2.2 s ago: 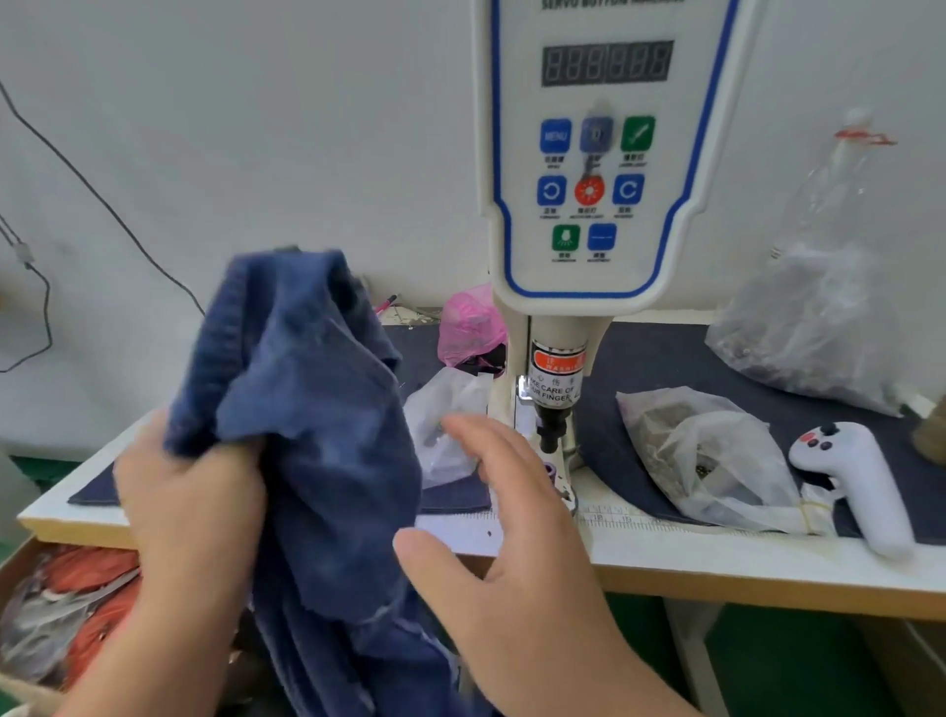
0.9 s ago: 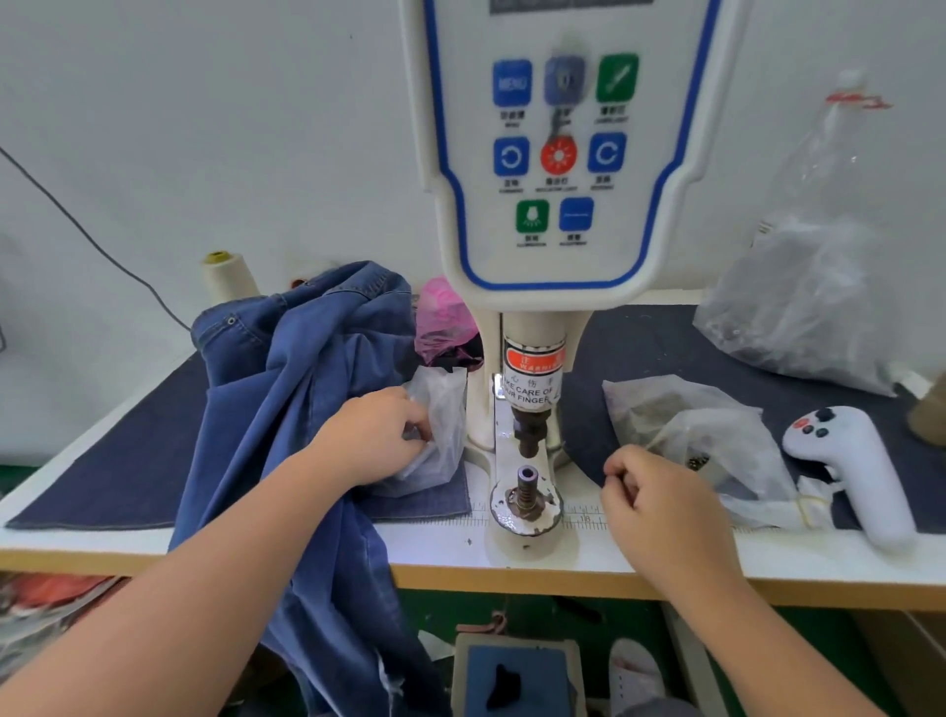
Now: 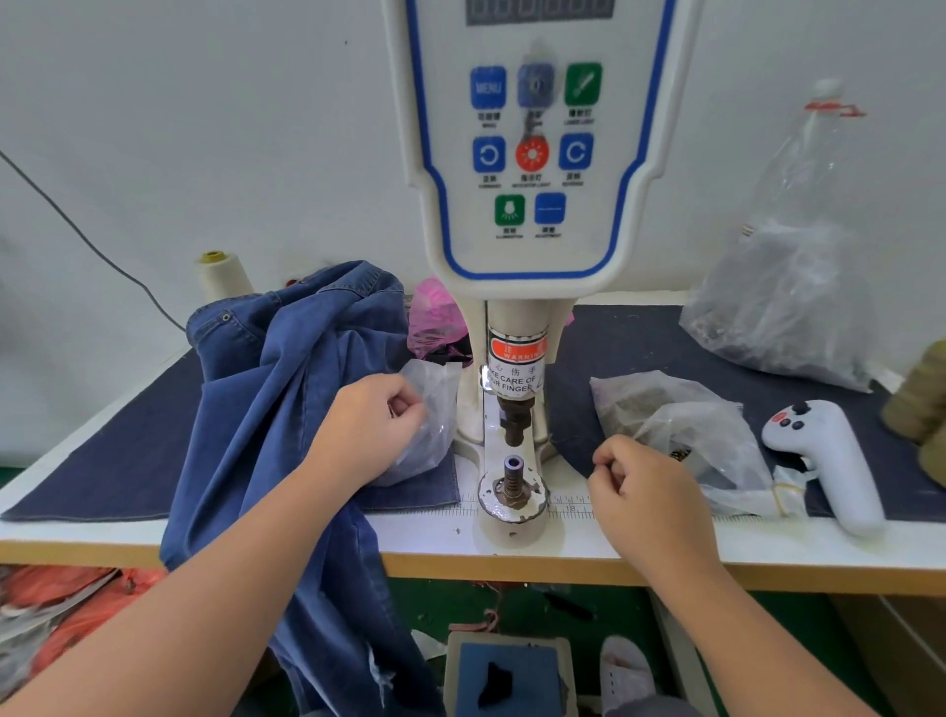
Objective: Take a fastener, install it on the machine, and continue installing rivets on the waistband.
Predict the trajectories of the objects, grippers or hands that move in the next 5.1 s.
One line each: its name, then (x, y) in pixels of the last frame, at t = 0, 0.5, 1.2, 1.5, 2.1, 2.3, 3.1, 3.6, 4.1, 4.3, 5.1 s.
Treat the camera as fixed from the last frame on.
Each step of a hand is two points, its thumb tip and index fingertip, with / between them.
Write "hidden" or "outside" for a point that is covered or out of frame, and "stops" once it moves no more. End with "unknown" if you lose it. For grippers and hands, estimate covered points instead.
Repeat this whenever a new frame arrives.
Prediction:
left hand: (416, 404)/(418, 412) (490, 461)/(492, 465) (495, 461)/(499, 455) (495, 467)/(501, 459) (438, 426)/(450, 422) (425, 420)/(433, 425) (427, 426)/(431, 434) stops
right hand: (598, 466)/(590, 467) (600, 465)/(591, 469) (601, 464)/(592, 466) (601, 465)/(591, 467) (689, 434)/(667, 435) (695, 463)/(677, 477) (691, 444)/(661, 455) (667, 439)/(656, 435) (522, 455)/(527, 429) (521, 451)/(527, 432) (507, 460)/(532, 425)

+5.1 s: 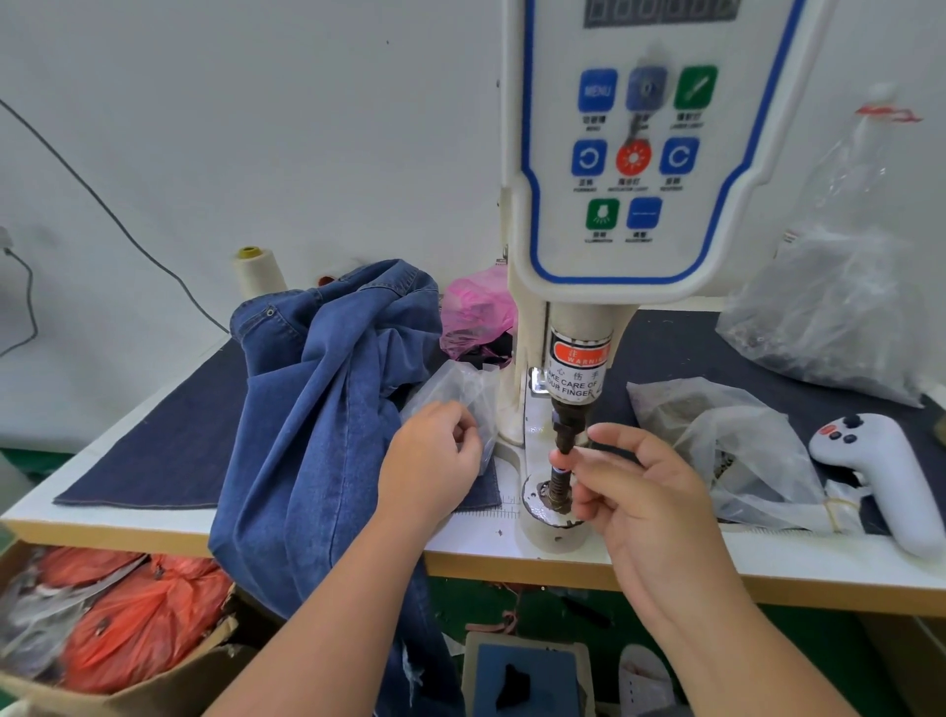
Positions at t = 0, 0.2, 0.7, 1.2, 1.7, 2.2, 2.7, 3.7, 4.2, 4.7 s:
blue denim jeans: (319, 436) (319, 436) (319, 436) (319, 436) (319, 436) (319, 436) (356, 469) (537, 613) (719, 621) (683, 601)
left hand: (467, 426)/(470, 434) (466, 426)/(471, 434) (468, 426)/(471, 434) (468, 427)/(471, 434) (468, 427)/(471, 434) (451, 356)/(460, 355) (391, 378)/(341, 350) unknown
right hand: (559, 465)/(582, 430) (567, 476)/(585, 440) (575, 491)/(588, 447) (568, 480)/(581, 442) (581, 489)/(580, 441) (586, 570)/(577, 537) (576, 616)/(567, 601) (587, 557)/(543, 427) unknown

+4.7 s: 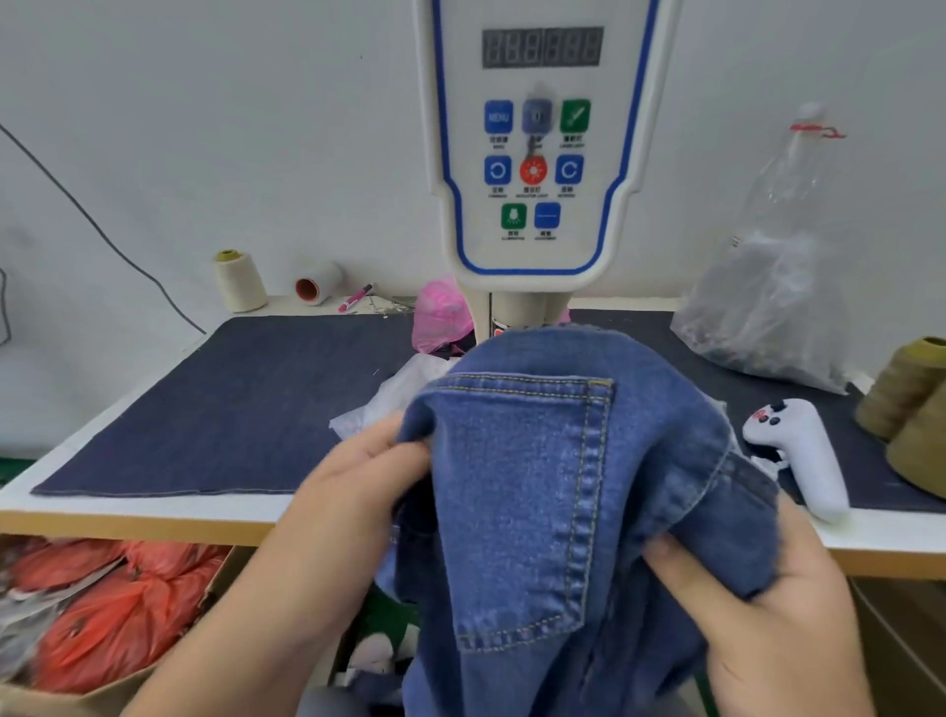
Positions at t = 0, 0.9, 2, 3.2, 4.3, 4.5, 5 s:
blue denim jeans: (569, 525) (580, 619) (544, 603) (501, 575) (509, 528) stops
left hand: (457, 454)/(488, 459) (535, 567)/(579, 502) (463, 524)/(429, 553) (486, 498)/(474, 527) (490, 442)/(464, 467) (490, 444)/(463, 468) (490, 446)/(470, 471)
right hand: (646, 558)/(665, 482) (597, 544)/(593, 508) (663, 547)/(699, 568) (550, 471)/(563, 463) (552, 455)/(573, 449) stops

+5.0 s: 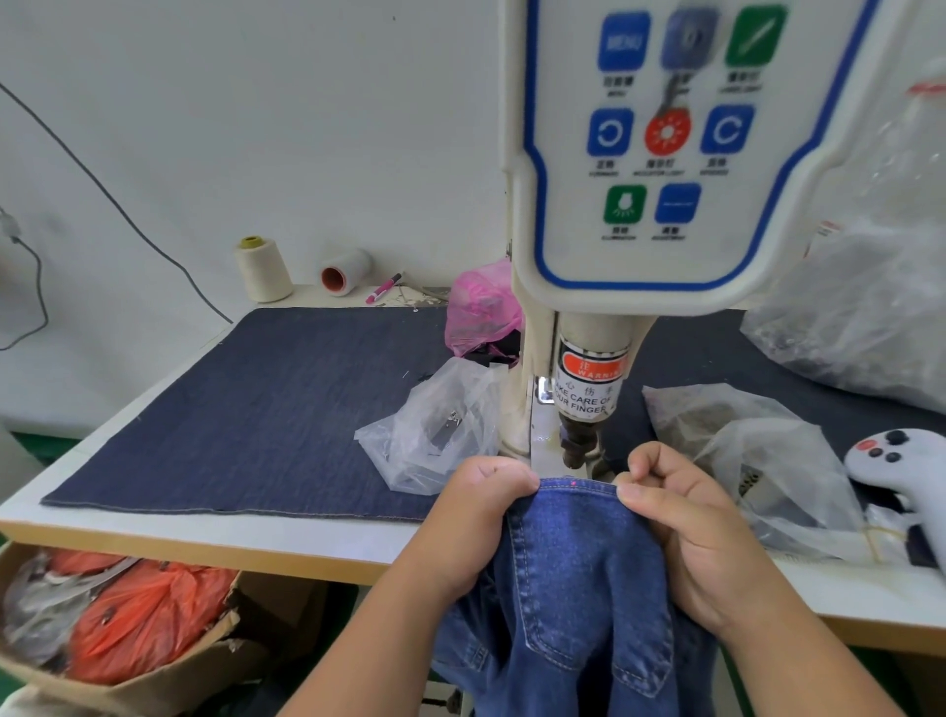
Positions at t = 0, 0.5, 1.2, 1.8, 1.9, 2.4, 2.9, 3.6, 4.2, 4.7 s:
left hand: (542, 483)/(515, 510) (535, 483)/(510, 508) (523, 481)/(499, 517) (527, 486)/(499, 514) (527, 487)/(497, 518) (526, 486)/(501, 518) (526, 486)/(501, 520) (529, 484)/(506, 522) (525, 482)/(507, 518) (526, 484)/(499, 517)

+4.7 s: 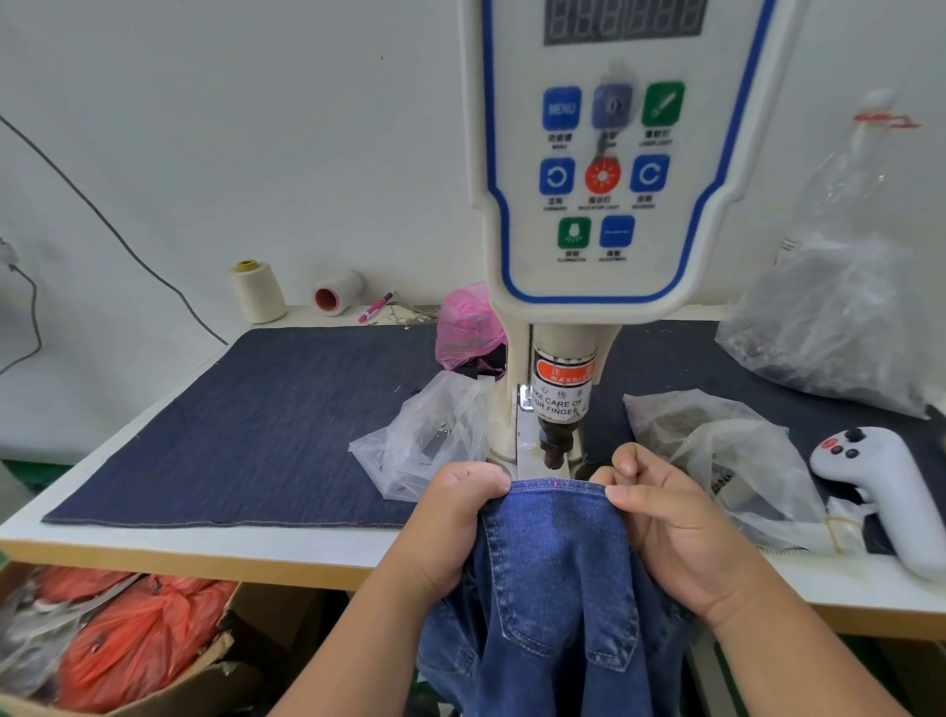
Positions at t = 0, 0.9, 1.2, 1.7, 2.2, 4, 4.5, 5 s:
blue denim jeans: (553, 600) (554, 603) (554, 603) (552, 603) (551, 604) (482, 622) (264, 523) (206, 391)
brass rivet cap: hidden hidden hidden hidden (550, 483) (479, 476) (249, 214) hidden
left hand: (512, 486)/(488, 520) (514, 489)/(492, 523) (514, 488)/(492, 523) (511, 483)/(494, 521) (509, 484)/(489, 521) (416, 519)/(431, 492) unknown

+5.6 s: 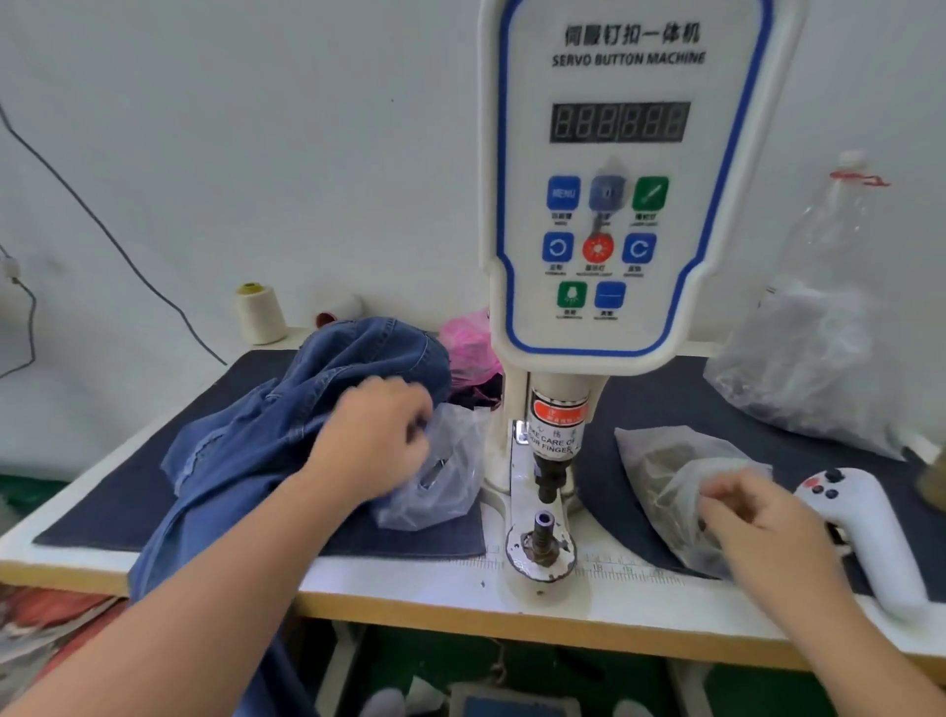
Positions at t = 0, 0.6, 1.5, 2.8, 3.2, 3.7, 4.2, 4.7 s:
small silver rivet tack: hidden hidden (527, 501) (543, 516) stops
left hand: (415, 427)/(424, 415) (430, 449)/(444, 448) (527, 500)/(528, 513) (441, 480)/(449, 485) stops
right hand: (700, 504)/(691, 509) (695, 518)/(689, 535) (695, 518)/(693, 538) (721, 512)/(721, 526) (695, 499)/(706, 516) (719, 513)/(707, 540) (716, 525)/(701, 538) (722, 525)/(706, 538)

